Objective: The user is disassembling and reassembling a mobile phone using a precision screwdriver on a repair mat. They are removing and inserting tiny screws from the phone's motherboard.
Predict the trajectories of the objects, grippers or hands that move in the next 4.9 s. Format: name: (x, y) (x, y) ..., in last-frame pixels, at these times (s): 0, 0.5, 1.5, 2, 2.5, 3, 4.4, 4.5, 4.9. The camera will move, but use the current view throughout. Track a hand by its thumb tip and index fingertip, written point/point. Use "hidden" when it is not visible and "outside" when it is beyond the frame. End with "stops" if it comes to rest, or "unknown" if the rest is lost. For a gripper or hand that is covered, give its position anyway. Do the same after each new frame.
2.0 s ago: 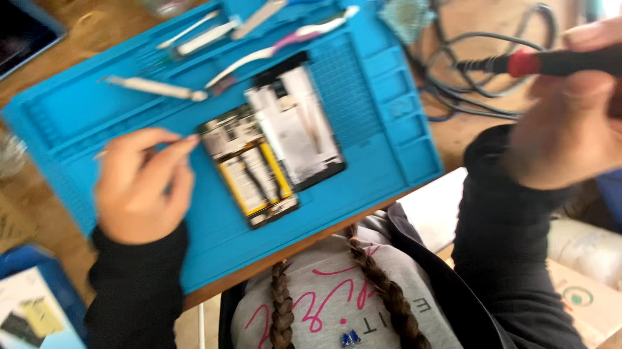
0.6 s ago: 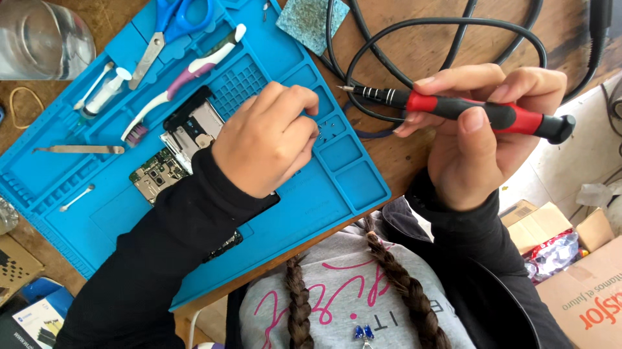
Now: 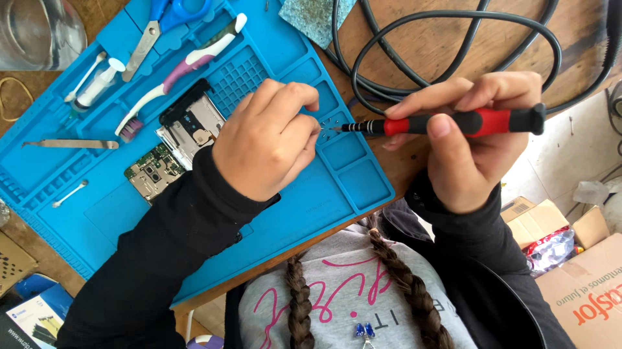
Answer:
red and black precision screwdriver: (435, 123) (431, 124) (439, 145) outside (130, 301) (136, 303) (122, 306) (121, 306) (137, 282)
tiny screw: hidden hidden hidden hidden hidden (146, 246) (111, 254) (111, 253) (120, 227)
left hand: (310, 120)/(303, 135) (300, 102)/(302, 135) (139, 222)/(150, 236) (94, 229)/(113, 224) (140, 225)/(133, 237) (133, 237)/(136, 243) (146, 231)/(140, 238) (147, 229)/(138, 236) (126, 232)/(101, 231)
right hand: (440, 116)/(479, 110) (433, 115)/(472, 109) (459, 146)/(484, 137) outside/(1, 234) (160, 317)/(99, 312) (148, 348)/(123, 301) (130, 335)/(115, 301) (131, 336)/(112, 302) (149, 298)/(126, 278)

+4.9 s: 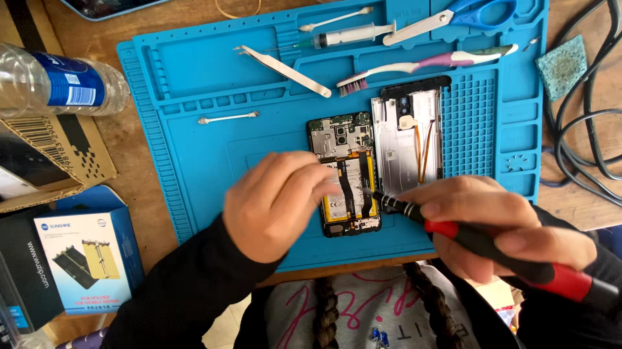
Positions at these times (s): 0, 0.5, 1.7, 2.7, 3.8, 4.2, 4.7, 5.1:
red and black precision screwdriver: (481, 242) (531, 121) (558, 119) (486, 140) (427, 153) (429, 159) (386, 238) (372, 230)
tiny screw: (369, 178) (390, 151) (419, 132) (370, 151) hidden hidden hidden hidden
left hand: (346, 183)/(326, 173) (340, 185)/(317, 185) (354, 210)/(335, 146) (361, 218)/(341, 151) (358, 221)/(340, 155) (356, 225)/(340, 155) (348, 226)/(342, 157) (348, 209)/(341, 157)
right hand: (478, 262)/(507, 235) (565, 118)/(558, 102) (605, 122)/(580, 99) (474, 135)/(496, 119) (407, 155)/(434, 141) (411, 161)/(437, 147) (362, 238)/(402, 238) (354, 239)/(383, 239)

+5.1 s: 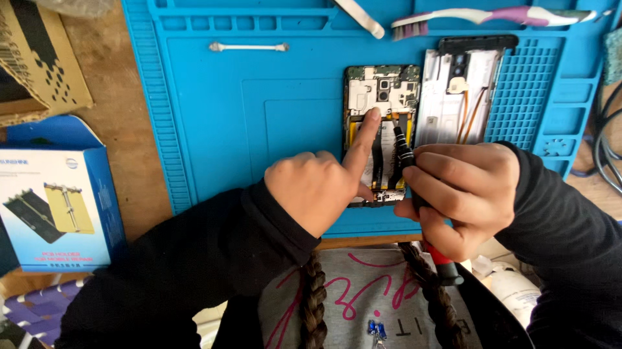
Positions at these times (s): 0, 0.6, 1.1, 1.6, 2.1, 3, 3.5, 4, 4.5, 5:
red and black precision screwdriver: (421, 202) (425, 200) (428, 200) (434, 198) (494, 132) (511, 96) (522, 108) (502, 88) (478, 113) (517, 96)
left hand: (365, 179)/(376, 117) (361, 157)/(375, 120) (348, 156)/(375, 118) (367, 191)/(373, 118) (375, 195)/(375, 118) (370, 193)/(375, 113) (367, 193)/(376, 114) (369, 195)/(375, 114) (372, 195)/(374, 112) (367, 193)/(375, 113)
right hand: (396, 210)/(433, 213) (402, 205)/(433, 207) (407, 208)/(437, 206) (415, 206)/(449, 200) (451, 129)/(497, 109) (500, 107)/outside (460, 146)/outside (448, 105)/outside (476, 120)/(535, 119) (488, 94)/outside

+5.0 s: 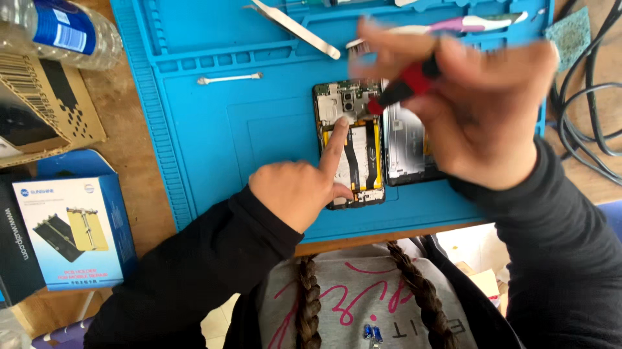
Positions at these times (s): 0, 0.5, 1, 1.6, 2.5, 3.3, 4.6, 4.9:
red and black precision screwdriver: (406, 85) (405, 101) (406, 115) (388, 114) (406, 107) (411, 103) (524, 95) (553, 99)
left hand: (351, 197)/(344, 122) (352, 202)/(344, 126) (351, 200)/(343, 127) (352, 201)/(342, 125) (353, 203)/(345, 126) (352, 197)/(343, 125) (355, 199)/(345, 125) (361, 188)/(357, 119)
right hand: (405, 89)/(445, 36) (414, 114)/(406, 89) (422, 117)/(381, 108) (401, 122)/(407, 112) (414, 110)/(439, 94) (392, 136)/(457, 90) (482, 107)/(530, 77) (530, 104)/(567, 85)

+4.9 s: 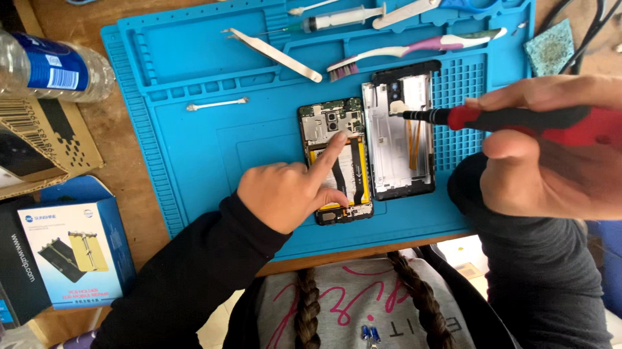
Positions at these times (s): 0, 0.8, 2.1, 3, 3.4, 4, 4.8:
red and black precision screwdriver: (520, 120) outside (617, 214) outside outside outside (553, 180)
left hand: (350, 201)/(341, 135) (320, 191)/(275, 214) (429, 198)/(387, 213) (375, 246)/(344, 250) (377, 229)/(348, 241) (380, 226)/(349, 237) (374, 245)/(338, 256)
right hand: (497, 127)/(534, 106) outside (592, 208)/outside outside (618, 140)/outside (618, 140)/outside (526, 180)/(566, 200)

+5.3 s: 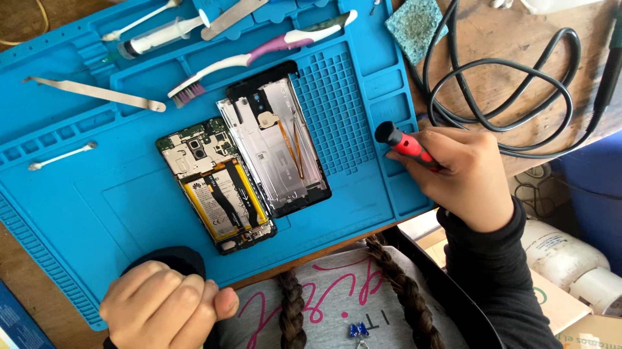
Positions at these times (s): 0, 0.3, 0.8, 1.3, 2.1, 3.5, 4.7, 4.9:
red and black precision screwdriver: (412, 148) (411, 148) (406, 151) (395, 186) (188, 225) (252, 194) (247, 175) (238, 153)
tiny screw: hidden hidden hidden hidden hidden (130, 223) (129, 210) hidden
left hand: (233, 293)/(207, 298) (233, 293)/(207, 297) (231, 292)/(206, 301) (246, 254)/(234, 236) (153, 224)/(158, 218) (142, 219)/(140, 216) (131, 196)/(117, 185) (150, 180)/(142, 183)
right hand: (391, 150)/(434, 168) (391, 151)/(430, 167) (410, 153)/(409, 153) (367, 193)/(385, 181) (162, 238)/(159, 237) (222, 207)/(243, 166) (218, 191)/(240, 150) (207, 164)/(234, 129)

